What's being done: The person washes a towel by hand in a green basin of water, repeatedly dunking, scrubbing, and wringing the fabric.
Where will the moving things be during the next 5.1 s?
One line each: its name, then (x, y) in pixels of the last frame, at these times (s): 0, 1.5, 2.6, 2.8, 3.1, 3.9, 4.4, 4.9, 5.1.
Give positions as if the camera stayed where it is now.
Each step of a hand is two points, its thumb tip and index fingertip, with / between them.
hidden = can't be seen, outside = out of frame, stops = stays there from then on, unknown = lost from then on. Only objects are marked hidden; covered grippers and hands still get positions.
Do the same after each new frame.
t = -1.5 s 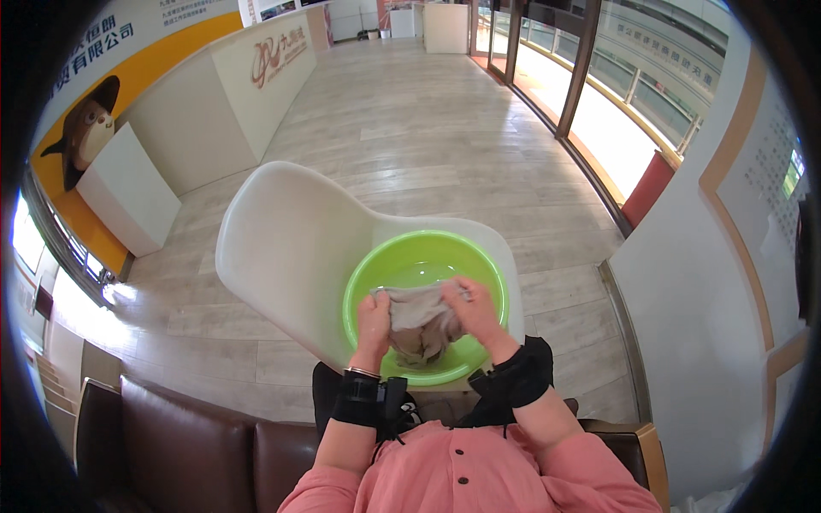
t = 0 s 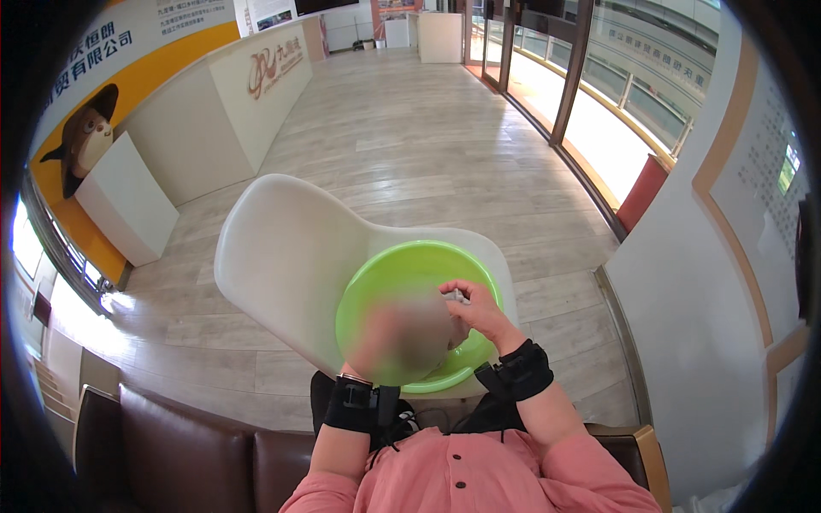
gray towel: (421, 331) (415, 333) (414, 341) (418, 329) (414, 341) (413, 351) (420, 346) (414, 345) (413, 346)
left hand: (407, 325)/(407, 307) (407, 316)/(407, 312) (406, 301)/(419, 303) (400, 300)/(413, 302) (416, 313)/(421, 300) (430, 326)/(433, 310) (410, 304)/(417, 304) (406, 302)/(416, 299) (403, 306)/(412, 304)
right hand: (446, 304)/(441, 294) (452, 316)/(452, 313) (406, 299)/(418, 300) (427, 292)/(433, 297) (416, 315)/(420, 297) (399, 316)/(404, 315) (417, 295)/(422, 297) (397, 308)/(404, 309) (401, 299)/(409, 306)

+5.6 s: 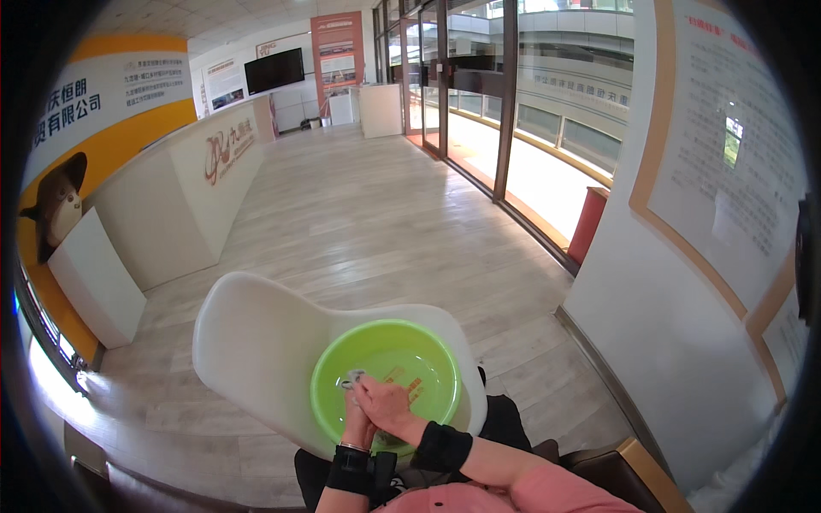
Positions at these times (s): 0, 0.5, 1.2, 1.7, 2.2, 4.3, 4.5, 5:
gray towel: (375, 413) (376, 416) (386, 406) (374, 395) (384, 410) (385, 414) (387, 419) (393, 411)
left hand: (368, 377)/(378, 378) (363, 379)/(368, 374) (371, 379)/(376, 375) (328, 373)/(341, 366) (364, 375)/(378, 376) (365, 383)/(379, 377) (366, 386)/(379, 381) (378, 380)/(390, 381)
right hand: (361, 381)/(368, 385) (368, 378)/(374, 379) (380, 363)/(390, 372) (399, 358)/(408, 365) (366, 371)/(375, 372) (374, 397)/(375, 393) (365, 401)/(367, 393) (378, 371)/(386, 376)

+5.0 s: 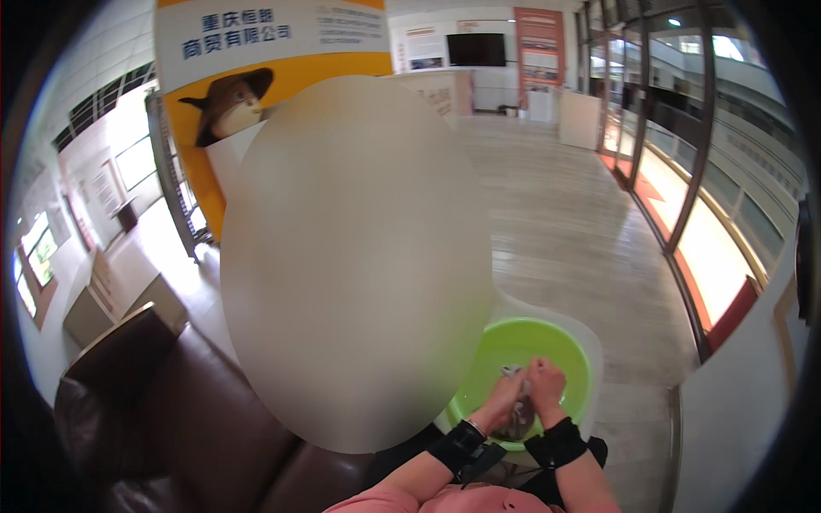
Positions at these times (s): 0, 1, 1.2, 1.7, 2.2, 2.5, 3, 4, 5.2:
gray towel: (518, 407) (513, 408) (508, 412) (512, 397) (520, 388) (518, 390) (523, 381) (520, 361) (504, 375)
left hand: (521, 373)/(529, 379) (530, 380)/(533, 384) (534, 400)/(534, 391) (514, 373)/(521, 365) (498, 363)/(497, 351) (516, 377)/(518, 360) (508, 356)/(517, 355) (487, 349)/(492, 347) (491, 365)/(507, 366)
right hand: (529, 365)/(532, 373) (514, 372)/(519, 369) (511, 374)/(513, 377) (525, 394)/(527, 383) (570, 367)/(567, 374) (543, 371)/(546, 365) (553, 351)/(548, 350) (542, 333)/(544, 323) (497, 379)/(498, 371)

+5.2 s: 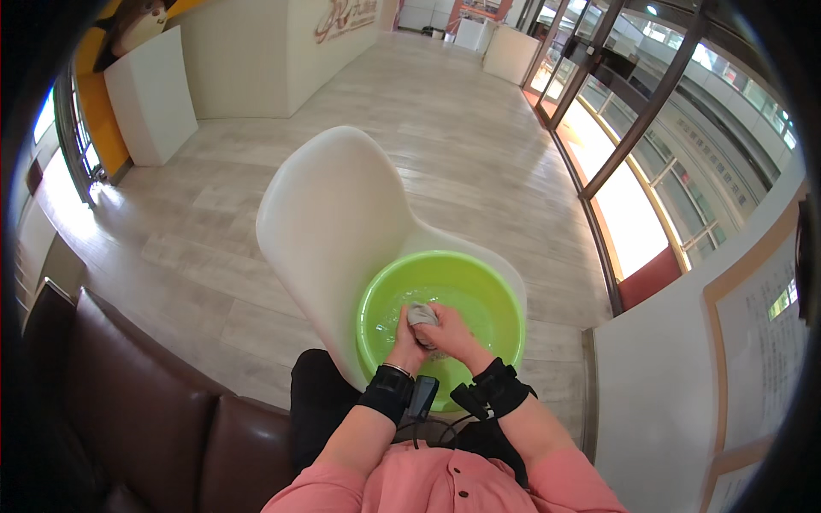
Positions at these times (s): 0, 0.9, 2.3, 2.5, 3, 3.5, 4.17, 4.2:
gray towel: (422, 319) (444, 327) (423, 338) (429, 332) (434, 325) (431, 334) (422, 328) (423, 328)
left hand: (406, 306)/(425, 309) (423, 317)/(428, 314) (410, 316)/(419, 319) (418, 311)/(428, 313) (409, 326)/(403, 314) (419, 326)/(422, 323) (410, 313)/(423, 320) (411, 313)/(423, 320)
right hand: (416, 327)/(416, 316) (458, 313)/(463, 314) (415, 327)/(420, 327) (426, 315)/(432, 317) (464, 303)/(473, 301) (440, 319)/(451, 304) (410, 327)/(415, 326) (411, 327)/(416, 326)

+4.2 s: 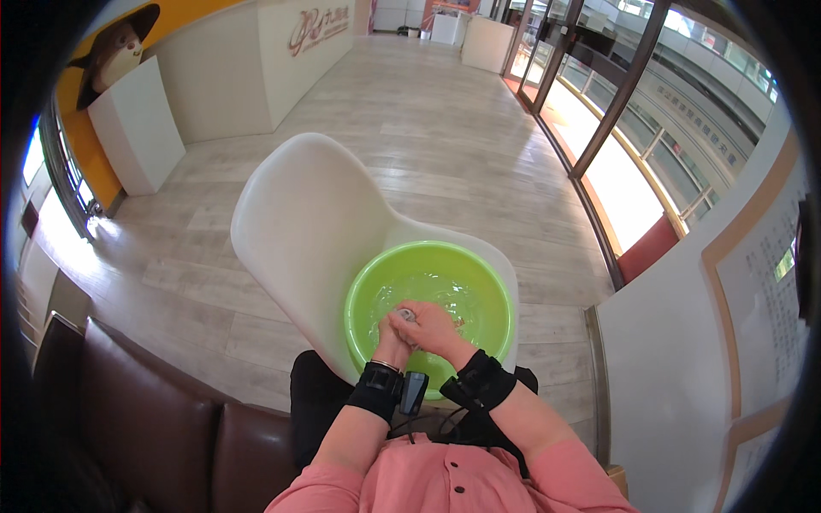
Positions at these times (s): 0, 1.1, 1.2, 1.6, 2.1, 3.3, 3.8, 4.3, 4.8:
gray towel: (408, 319) (421, 322) (423, 323) (435, 306) (430, 312) (433, 316) (423, 326) stops
left hand: (395, 306)/(407, 311) (405, 328)/(391, 307) (412, 333)/(399, 306) (438, 330)/(435, 301) (418, 308)/(422, 291) (431, 320)/(431, 302) (424, 331)/(419, 305) (407, 316)/(406, 312) (404, 305)/(412, 305)
right hand: (394, 318)/(401, 318) (436, 311)/(437, 303) (437, 308)/(432, 301) (444, 287)/(438, 279) (454, 325)/(453, 311) (445, 322)/(448, 303) (449, 320)/(442, 307) (461, 312)/(456, 307) (462, 310)/(463, 319)

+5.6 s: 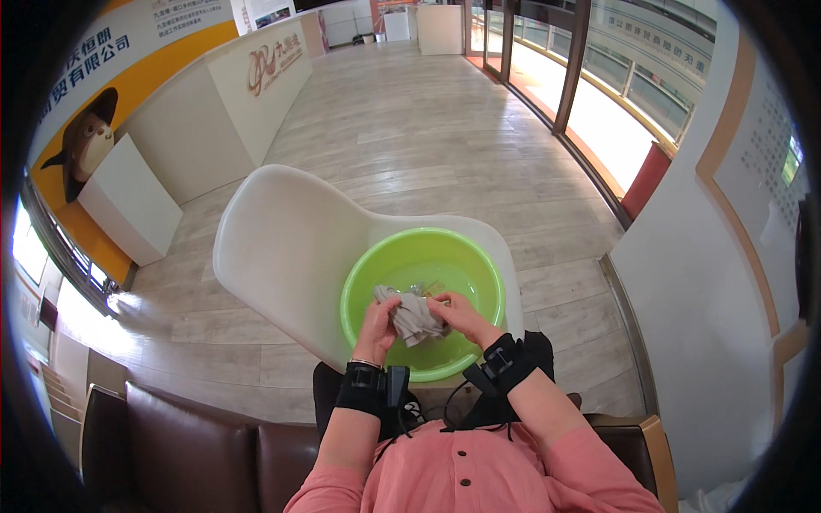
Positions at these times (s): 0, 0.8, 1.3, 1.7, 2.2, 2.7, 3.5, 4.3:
gray towel: (414, 317) (409, 323) (411, 316) (415, 295) (415, 286) (417, 300) (421, 312) (422, 300)
left hand: (397, 298)/(400, 291) (410, 306)/(406, 297) (401, 293)/(418, 296) (387, 285)/(406, 295) (375, 294)/(384, 295) (382, 300)/(389, 302) (402, 313)/(403, 304) (399, 289)/(407, 289)
right hand: (430, 303)/(428, 302) (420, 311)/(418, 301) (407, 324)/(407, 320) (414, 285)/(411, 278) (428, 281)/(431, 276) (425, 287)/(435, 281) (426, 296)/(439, 295) (457, 279)/(462, 279)

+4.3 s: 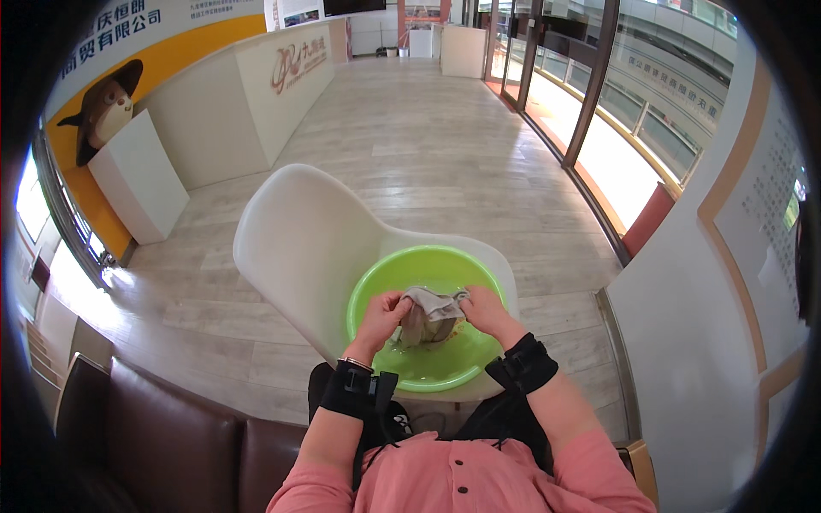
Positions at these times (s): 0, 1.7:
left hand: (409, 301)/(417, 302) (387, 301)/(394, 298)
right hand: (465, 297)/(468, 298) (486, 291)/(476, 284)

